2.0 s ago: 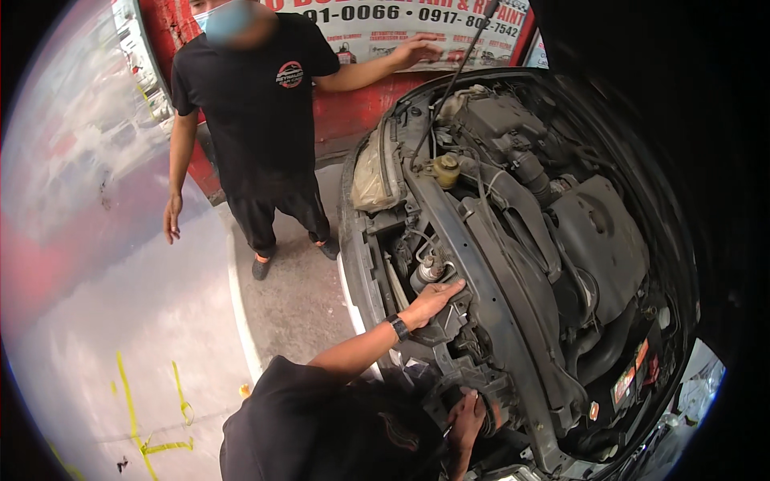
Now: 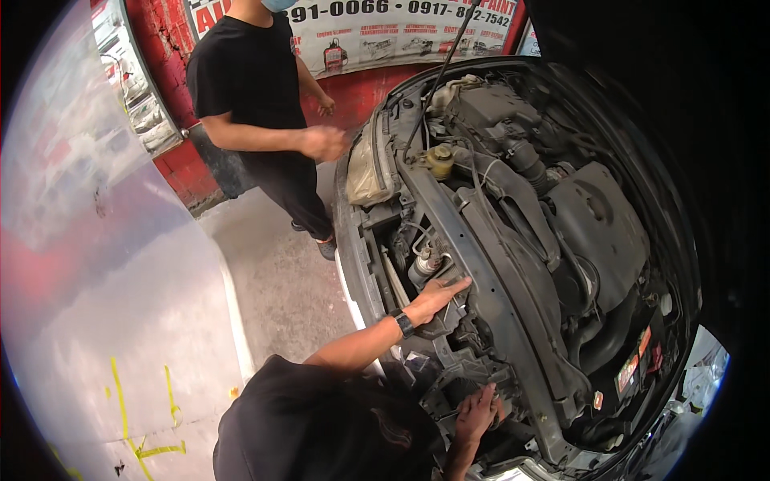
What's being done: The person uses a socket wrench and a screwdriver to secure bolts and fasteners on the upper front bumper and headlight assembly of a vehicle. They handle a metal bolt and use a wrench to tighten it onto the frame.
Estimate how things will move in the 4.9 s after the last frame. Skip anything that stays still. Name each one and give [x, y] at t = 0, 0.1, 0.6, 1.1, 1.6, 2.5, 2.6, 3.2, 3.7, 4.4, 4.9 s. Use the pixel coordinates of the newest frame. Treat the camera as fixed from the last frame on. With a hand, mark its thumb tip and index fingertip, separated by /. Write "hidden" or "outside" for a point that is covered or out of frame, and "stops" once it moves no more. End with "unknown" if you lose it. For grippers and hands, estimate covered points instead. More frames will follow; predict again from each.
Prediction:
small metal socket wrench: [463, 406] [463, 407] [463, 408] [463, 406] [475, 399] [456, 408] [456, 409] [476, 399] [471, 402] [455, 441] [461, 478]
left hand: [471, 277]/[468, 288] [471, 277]/[468, 288] [467, 277]/[457, 289] [463, 276]/[456, 290] [459, 266]/[459, 279] [449, 270]/[455, 273] [448, 270]/[454, 273] [443, 271]/[449, 275] [442, 271]/[449, 274] [420, 306]/[417, 310] [465, 425]/[461, 423]
right hand: [494, 384]/[481, 396] [494, 384]/[481, 398] [495, 382]/[481, 399] [494, 382]/[482, 396] [491, 377]/[481, 393] [487, 376]/[479, 397] [487, 377]/[479, 397] [486, 378]/[477, 398] [486, 376]/[477, 395] [482, 421]/[462, 420] [478, 470]/[460, 459]

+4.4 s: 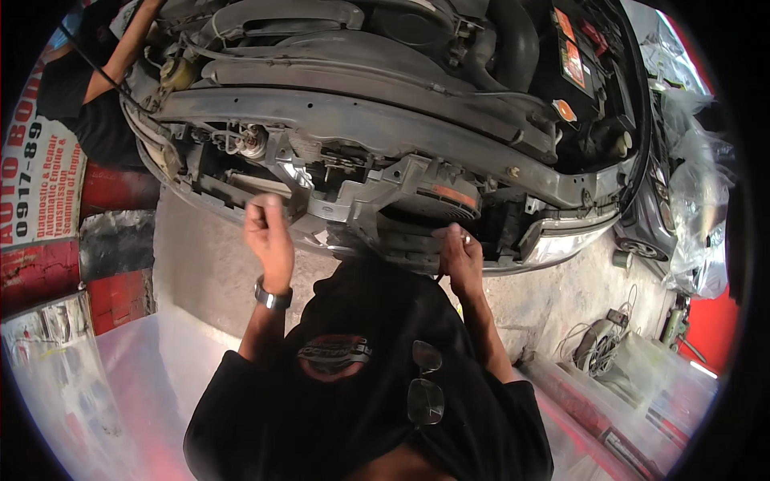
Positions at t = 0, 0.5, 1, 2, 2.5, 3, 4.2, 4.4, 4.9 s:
small metal socket wrench: [450, 262] [498, 284] [515, 294] [561, 270] [547, 286] [533, 288] [507, 291] [487, 295] [388, 326]
left hand: [268, 197]/[272, 201] [439, 243]/[434, 243] [509, 203]/[505, 218] [512, 230]/[500, 222] [484, 255]/[469, 227] [475, 258]/[470, 243] [472, 257]/[460, 261] [435, 297]/[433, 302] [378, 318]/[391, 317]
right hand: [455, 222]/[437, 236] [505, 266]/[480, 266] [539, 285]/[516, 290] [576, 285]/[563, 274] [563, 295]/[550, 288] [548, 294]/[536, 287] [524, 288]/[512, 285] [501, 294]/[491, 291] [405, 350]/[399, 343]

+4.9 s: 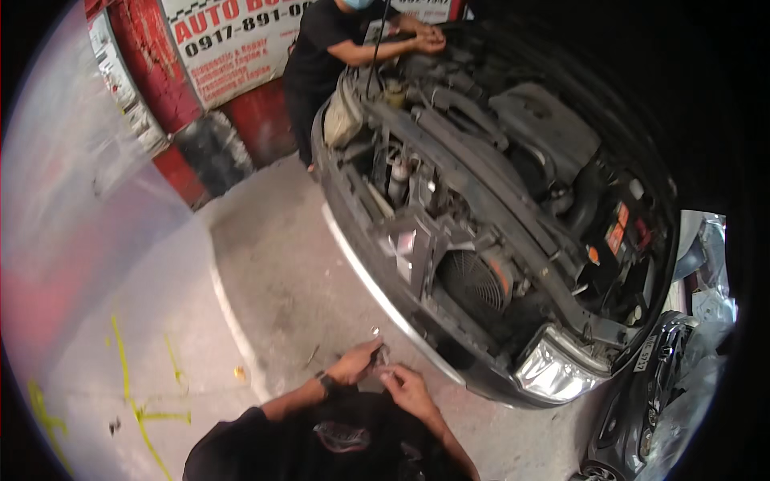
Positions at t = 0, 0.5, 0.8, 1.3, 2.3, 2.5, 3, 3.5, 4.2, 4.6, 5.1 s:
small metal socket wrench: [381, 349] [290, 301] [267, 265] [263, 208] hidden hidden hidden [285, 201] [298, 254] [341, 341] [336, 371]
left hand: [378, 339]/[385, 349] [290, 294]/[292, 304] [267, 267]/[272, 277] [270, 212]/[268, 223] [322, 154]/[309, 164] [321, 154]/[309, 163] [321, 156]/[309, 168] [287, 202]/[277, 206] [294, 254]/[282, 259] [336, 337]/[324, 332] [333, 371]/[325, 362]
right hand: [382, 373]/[380, 366] [355, 309]/[358, 303] [339, 251]/[343, 250] [324, 209]/[336, 201] [335, 182]/[340, 190] [334, 182]/[335, 191] [337, 180]/[337, 189] [294, 294]/[291, 301] [296, 381]/[292, 379] [310, 422]/[303, 419] [297, 436]/[291, 434]

